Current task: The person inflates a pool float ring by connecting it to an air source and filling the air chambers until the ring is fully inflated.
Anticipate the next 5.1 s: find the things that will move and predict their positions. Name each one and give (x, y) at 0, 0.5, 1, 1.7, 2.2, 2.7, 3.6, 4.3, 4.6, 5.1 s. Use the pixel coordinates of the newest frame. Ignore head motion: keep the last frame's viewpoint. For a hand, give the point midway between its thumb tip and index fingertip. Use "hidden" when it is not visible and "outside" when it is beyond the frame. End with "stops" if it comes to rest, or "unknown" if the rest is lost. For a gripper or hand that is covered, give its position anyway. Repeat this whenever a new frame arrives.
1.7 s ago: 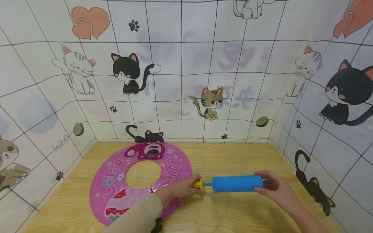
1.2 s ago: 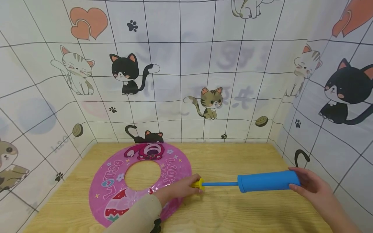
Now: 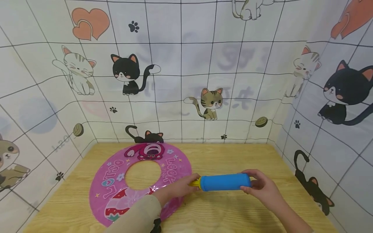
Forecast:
blue hand air pump with yellow nozzle: (223, 183) (248, 181) (257, 180) (226, 181) (233, 180) (258, 186) (223, 189) (246, 191) (260, 194) (246, 191)
right hand: (245, 178) (278, 175) (290, 173) (246, 177) (258, 174) (289, 181) (244, 187) (274, 190) (292, 193) (273, 189)

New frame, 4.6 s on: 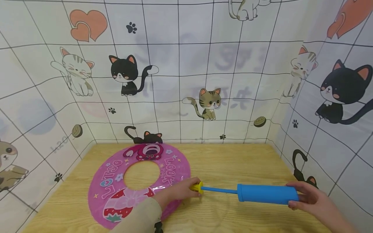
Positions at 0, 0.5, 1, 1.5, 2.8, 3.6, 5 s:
blue hand air pump with yellow nozzle: (258, 194) (244, 190) (225, 190) (230, 192) (224, 190) (254, 191) (238, 188)
right hand: (289, 193) (271, 189) (245, 190) (254, 192) (246, 189) (285, 188) (266, 184)

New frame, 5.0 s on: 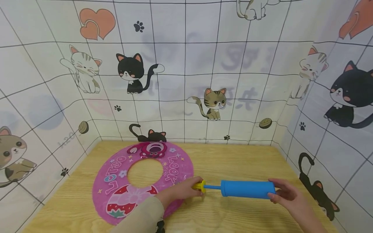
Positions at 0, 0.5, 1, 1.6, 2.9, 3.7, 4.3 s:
blue hand air pump with yellow nozzle: (241, 189) (263, 195) (238, 192) (226, 194) (237, 193) (234, 193) (263, 196)
right hand: (271, 186) (298, 191) (268, 191) (251, 198) (262, 195) (258, 194) (296, 197)

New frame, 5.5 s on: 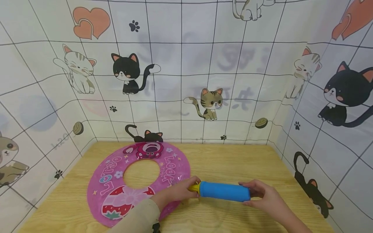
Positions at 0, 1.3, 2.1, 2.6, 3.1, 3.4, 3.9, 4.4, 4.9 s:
blue hand air pump with yellow nozzle: (223, 192) (236, 192) (222, 192) (246, 193) (257, 191) (237, 192) (222, 191) (238, 194) (261, 196)
right hand: (244, 194) (263, 193) (245, 194) (277, 192) (289, 190) (264, 191) (243, 193) (265, 193) (294, 196)

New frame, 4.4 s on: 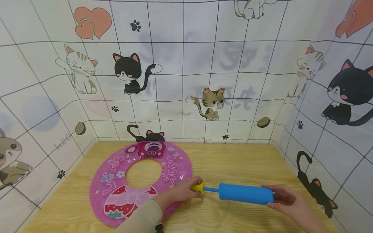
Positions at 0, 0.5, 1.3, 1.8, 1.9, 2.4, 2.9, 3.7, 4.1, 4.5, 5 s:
blue hand air pump with yellow nozzle: (240, 194) (264, 196) (228, 191) (228, 191) (231, 192) (255, 195) (257, 195) (224, 191) (237, 193) (255, 198) (250, 197)
right hand: (268, 193) (298, 196) (253, 190) (253, 191) (257, 191) (288, 195) (289, 193) (246, 193) (263, 194) (287, 200) (281, 199)

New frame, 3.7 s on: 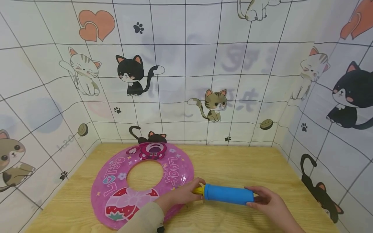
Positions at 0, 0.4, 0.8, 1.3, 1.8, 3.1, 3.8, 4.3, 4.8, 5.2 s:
blue hand air pump with yellow nozzle: (227, 194) (239, 196) (259, 201) (253, 200) (227, 196) (266, 204) (231, 195) (232, 195) (255, 199) (264, 200)
right hand: (248, 196) (266, 197) (291, 204) (285, 203) (250, 199) (301, 207) (255, 195) (256, 196) (288, 199) (301, 199)

